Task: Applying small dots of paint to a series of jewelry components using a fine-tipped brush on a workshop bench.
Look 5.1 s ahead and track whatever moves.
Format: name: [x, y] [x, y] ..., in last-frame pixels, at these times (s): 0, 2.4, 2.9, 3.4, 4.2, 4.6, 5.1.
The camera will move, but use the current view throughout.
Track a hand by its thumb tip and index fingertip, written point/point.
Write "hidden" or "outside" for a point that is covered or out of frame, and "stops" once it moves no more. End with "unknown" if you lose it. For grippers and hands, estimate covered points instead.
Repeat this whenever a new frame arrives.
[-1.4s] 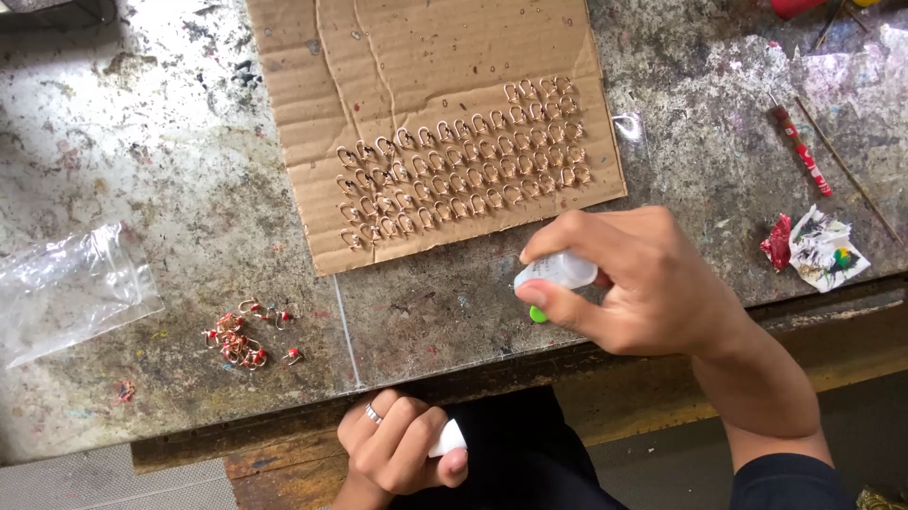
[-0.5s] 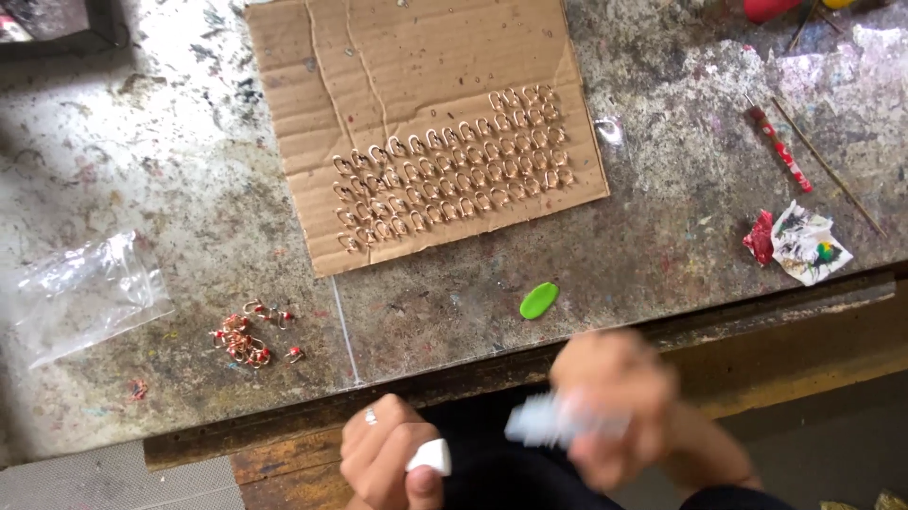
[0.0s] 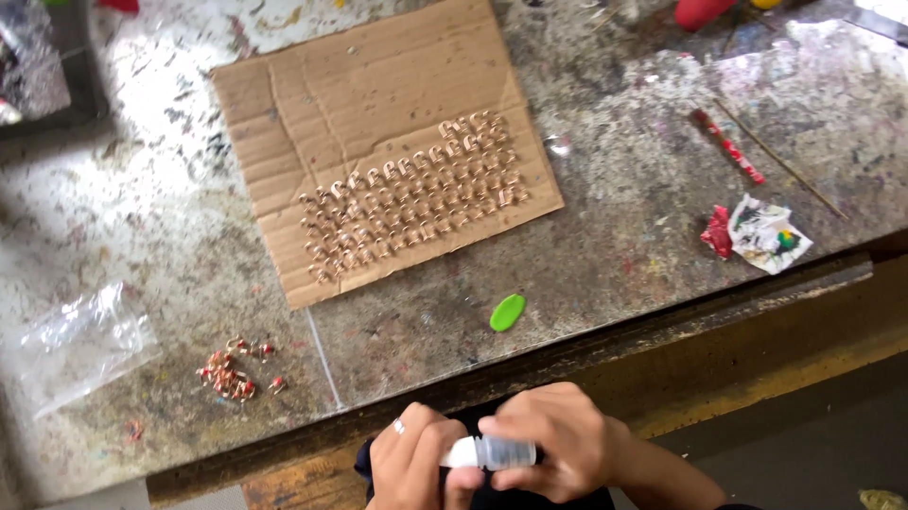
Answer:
clear squeeze bottle: [506, 452] [831, 14] stops
white conical cap: [461, 453] outside outside outside outside hidden hidden
white paint bottle: hidden hidden hidden hidden [465, 372] [496, 402] [440, 359]
white round screw cap: hidden hidden hidden hidden [516, 365] [566, 393] [649, 215]
left hand: [468, 481]/[465, 442] [472, 416]/[463, 395] [474, 418]/[466, 396] [483, 430]/[471, 416] [496, 384]/[474, 353] [511, 427]/[479, 373] [458, 364]/[420, 340]

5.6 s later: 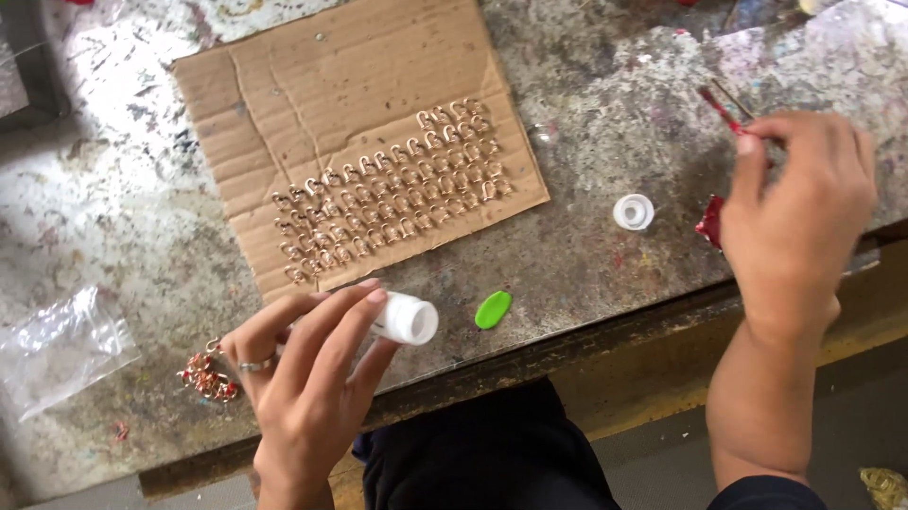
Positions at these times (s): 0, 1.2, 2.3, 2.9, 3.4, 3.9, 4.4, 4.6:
white paint bottle: [397, 317] [392, 336] [385, 332] stops
red fine-tipped brush: [735, 125] [450, 367] [508, 364] [540, 328] [527, 325] [519, 339] [503, 330] [506, 330]
left hand: [408, 325]/[379, 296] [377, 339]/[368, 321] [392, 335]/[361, 312] [383, 334]/[358, 310] [380, 335]/[353, 311] stops
right hand: [743, 128]/[757, 135] [439, 370]/[443, 353] [509, 372]/[517, 354] [543, 328]/[562, 322] [530, 332]/[543, 320] [520, 351]/[531, 335] [506, 347]/[514, 330] [509, 339]/[517, 328]

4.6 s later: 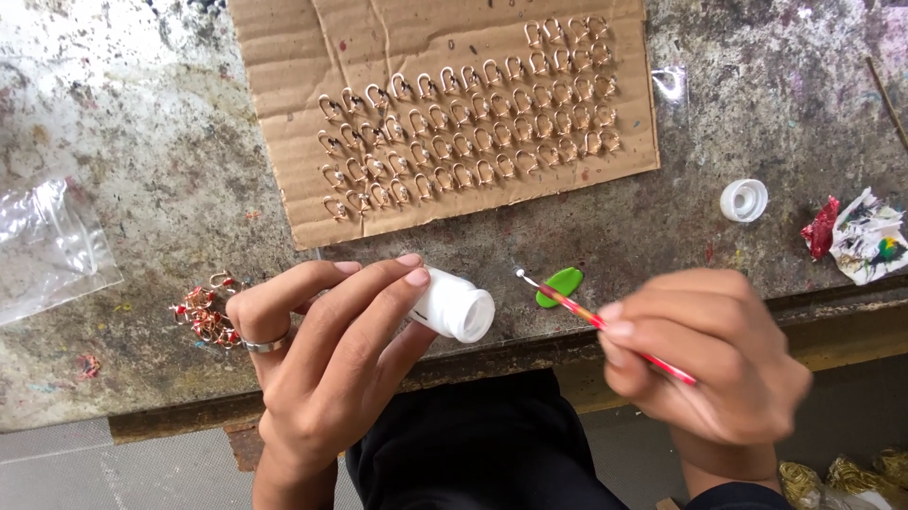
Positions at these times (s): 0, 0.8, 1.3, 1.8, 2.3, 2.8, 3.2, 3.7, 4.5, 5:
red fine-tipped brush: [607, 329] [534, 362] [544, 361] [626, 404] [618, 399] [530, 357] [526, 354] [608, 400] [642, 347] [620, 341]
left hand: [437, 308]/[417, 279] [428, 321]/[438, 296] [428, 326]/[434, 297] [440, 315]/[422, 289] [436, 317]/[432, 290] [426, 317]/[435, 294] [426, 320]/[435, 296] [436, 321]/[428, 289] [431, 310]/[419, 281] [424, 309]/[418, 280]
right hand: [612, 341]/[619, 327] [540, 384]/[541, 361] [539, 386]/[543, 360] [626, 425]/[644, 397] [611, 424]/[633, 394] [536, 384]/[538, 361] [531, 384]/[530, 359] [601, 420]/[627, 394] [643, 363]/[668, 356] [625, 355]/[644, 352]

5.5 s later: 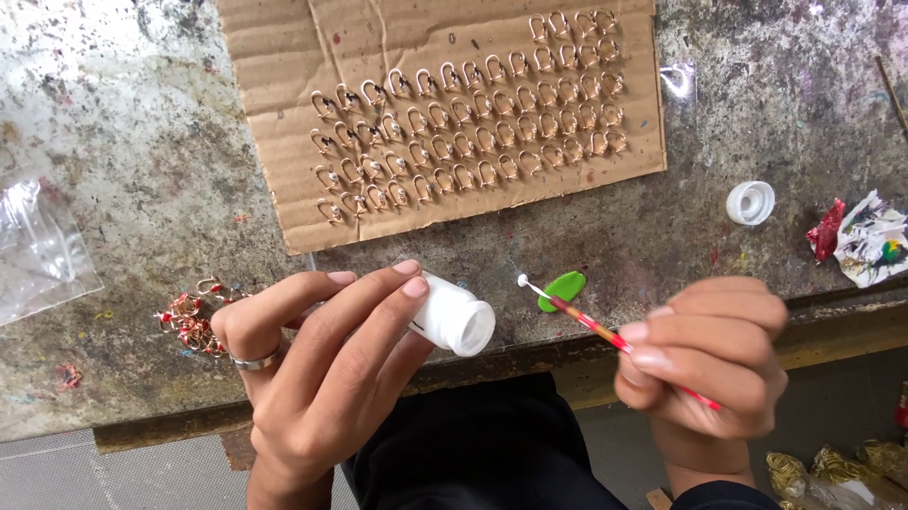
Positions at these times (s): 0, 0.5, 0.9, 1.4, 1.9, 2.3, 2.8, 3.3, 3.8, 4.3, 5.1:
white paint bottle: [451, 316] [451, 318] [450, 319] [438, 325] [394, 321] [397, 322] [406, 324] [406, 322] [403, 322] [389, 332] [446, 407]
red fine-tipped brush: [626, 347] [609, 339] [707, 385] outside [906, 318] [887, 334] [875, 323] [866, 337] [855, 316] [867, 346] [836, 239]
left hand: [425, 323]/[421, 289] [425, 323]/[420, 287] [431, 333]/[417, 291] [435, 329]/[405, 292] [382, 323]/[376, 289] [380, 321]/[375, 292] [394, 325]/[383, 289] [402, 325]/[388, 284] [394, 315]/[382, 289] [394, 315]/[363, 298] [455, 421]/[429, 390]
right hand: [626, 362]/[645, 358] [600, 343]/[622, 342] [715, 400]/[745, 396] outside [901, 308]/outside [885, 311]/[883, 280] [877, 335]/[897, 286] [869, 325]/[889, 322] [865, 327]/[848, 316] [878, 347]/[893, 348] [744, 227]/[846, 218]

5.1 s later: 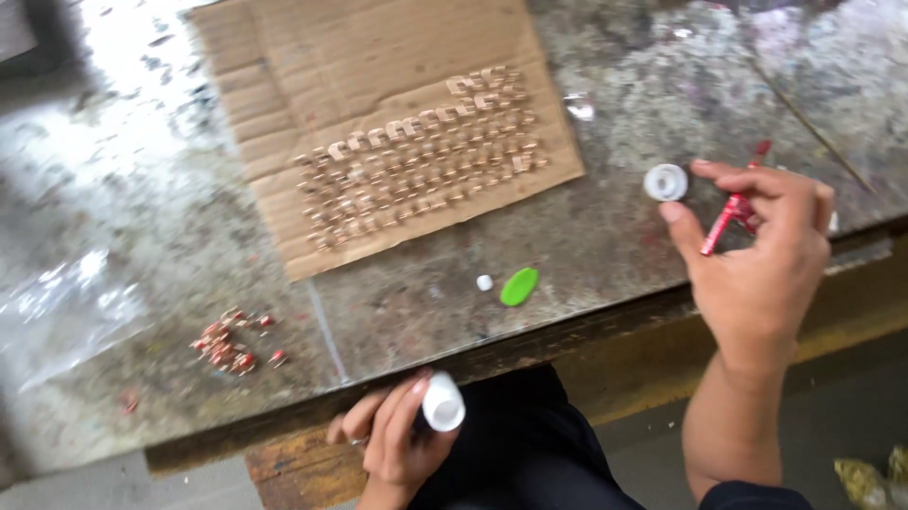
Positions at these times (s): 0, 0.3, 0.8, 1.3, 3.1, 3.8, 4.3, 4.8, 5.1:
white paint bottle: [440, 399] [441, 398] [442, 398] [437, 388] outside hidden hidden hidden hidden
white round screw cap: [665, 183] [660, 189] [458, 408] [421, 407] hidden hidden hidden hidden hidden
red fine-tipped brush: [735, 203] [718, 204] [481, 407] hidden [784, 56] [559, 310] [555, 299] stops
left hand: [449, 410]/[423, 386] [442, 397]/[422, 384] [448, 401]/[422, 384] [426, 419]/[419, 383] [409, 423]/[380, 410] [478, 354]/[469, 321] [466, 345]/[466, 321] stops
right hand: [667, 206]/[734, 184] [656, 205]/[712, 184] [464, 418]/[465, 410] [428, 459]/[431, 451] [832, 28]/[793, 92] [534, 304]/[542, 304] [531, 292]/[539, 290] [531, 285]/[542, 293] [531, 289]/[543, 297]

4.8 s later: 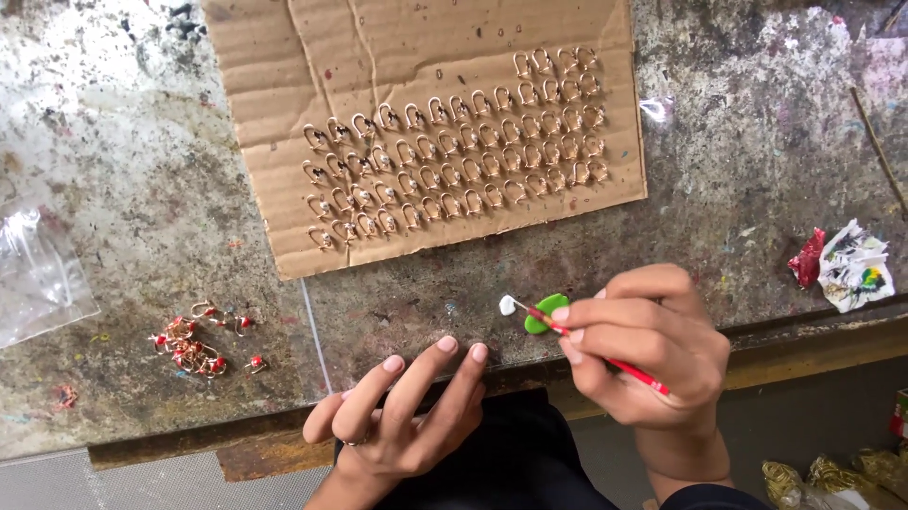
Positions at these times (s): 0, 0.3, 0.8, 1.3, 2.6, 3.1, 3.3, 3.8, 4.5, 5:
right hand: [564, 327]/[576, 340] [563, 332]/[577, 344] [567, 334]/[579, 345] [567, 338]/[576, 344] [567, 325]/[572, 336] [562, 331]/[569, 335] [554, 339]/[561, 343] [552, 344]/[561, 345] [561, 339]/[570, 351] [564, 334]/[574, 347]

